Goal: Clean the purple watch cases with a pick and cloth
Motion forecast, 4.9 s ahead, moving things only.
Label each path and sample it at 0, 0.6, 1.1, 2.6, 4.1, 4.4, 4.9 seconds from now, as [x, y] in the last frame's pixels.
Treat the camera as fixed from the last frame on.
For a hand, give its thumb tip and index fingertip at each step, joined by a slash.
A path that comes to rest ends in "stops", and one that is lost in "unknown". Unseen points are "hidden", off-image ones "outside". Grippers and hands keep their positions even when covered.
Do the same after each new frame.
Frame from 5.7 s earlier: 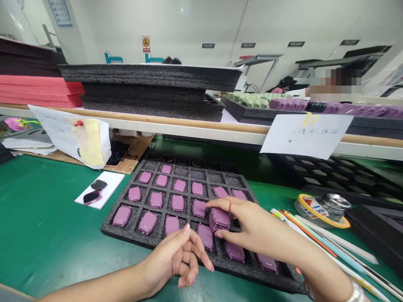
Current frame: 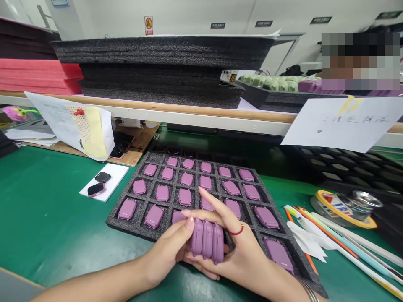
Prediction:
stack of three purple watch cases: [207, 240] [201, 243] [204, 240] [204, 247] [196, 237] [200, 242] [203, 245]
folded white cloth: [316, 234] [316, 234] [316, 234] [316, 234] hidden [326, 234] [255, 254]
left hand: [198, 217]/[217, 234] [220, 268]/[217, 229] [218, 275]/[213, 211] [215, 262]/[214, 229] [202, 249]/[207, 225] [206, 257]/[213, 233] [212, 259]/[209, 232]
right hand: [192, 254]/[201, 188] [227, 216]/[206, 185] [187, 264]/[197, 185] [197, 285]/[193, 214] [286, 207]/[274, 203] [305, 209]/[312, 216] [230, 243]/[227, 245]

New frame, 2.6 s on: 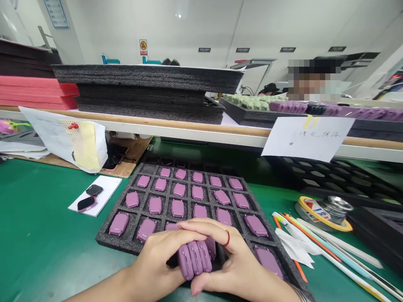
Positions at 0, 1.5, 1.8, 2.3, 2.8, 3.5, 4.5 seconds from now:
stack of three purple watch cases: [195, 258] [190, 250] [194, 255] [196, 258] [196, 262] [195, 263] [197, 267]
folded white cloth: [302, 242] hidden [310, 240] [241, 262] [217, 260] [217, 260] [342, 265]
white and yellow toothbrush: [324, 254] [324, 254] [324, 254] [324, 254] [324, 254] [324, 254] [300, 222]
left hand: [207, 275]/[206, 239] [196, 263]/[201, 237] [200, 271]/[206, 244] [206, 273]/[201, 244] [206, 272]/[199, 250] [205, 274]/[198, 251] [202, 278]/[207, 253]
right hand: [189, 300]/[184, 225] [273, 215]/[262, 211] [291, 217]/[298, 223] [220, 254]/[217, 255] [212, 249]/[202, 257] [213, 252]/[203, 255] [289, 218]/[292, 217]

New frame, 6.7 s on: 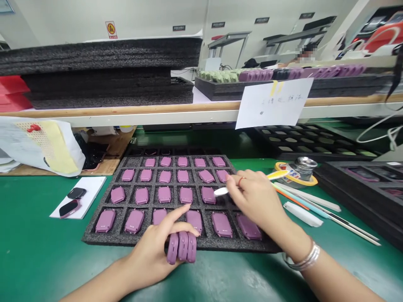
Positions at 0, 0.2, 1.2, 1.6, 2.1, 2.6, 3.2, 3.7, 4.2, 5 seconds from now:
stack of three purple watch cases: [182, 247] [181, 247] [173, 221] [177, 226] [191, 240] [190, 245] [188, 239] [176, 234] [178, 234] [179, 233]
white and yellow toothbrush: [251, 183] [257, 187] [293, 194] stops
orange plastic pick: [267, 212] [267, 212] [267, 212] [267, 212] [267, 212] [267, 212] [267, 212] [319, 187] [380, 157] [222, 218]
left hand: [183, 254]/[190, 206] [183, 253]/[190, 208] [192, 241]/[183, 208] [196, 249]/[188, 215] [224, 278]/[208, 226] [194, 212]/[202, 217] [215, 274]/[197, 210] [194, 252]/[189, 217] unknown
right hand: [226, 175]/[234, 195] [237, 178]/[249, 197] [260, 196]/[255, 194] [248, 188]/[247, 187] [187, 252]/[182, 208] [189, 250]/[182, 205] [179, 268]/[186, 199] [262, 208]/[268, 206] [311, 160]/[315, 158] [187, 227]/[190, 239]

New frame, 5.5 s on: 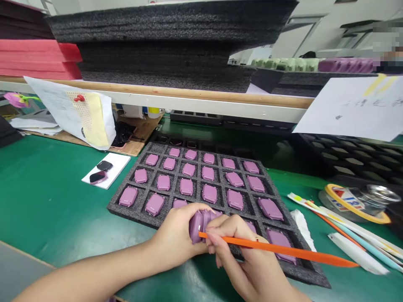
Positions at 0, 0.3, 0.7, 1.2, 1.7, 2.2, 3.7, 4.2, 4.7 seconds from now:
orange plastic pick: [277, 250] [271, 243] [269, 249] [253, 282] [262, 278] [263, 282] [277, 279] outside [324, 231]
right hand: [212, 232]/[213, 246] [212, 230]/[211, 242] [211, 232]/[210, 245] [211, 240]/[207, 251] [211, 240]/[212, 252] [211, 240]/[213, 256] [214, 240]/[216, 256] [342, 210]/[341, 238] [348, 237]/[347, 237]

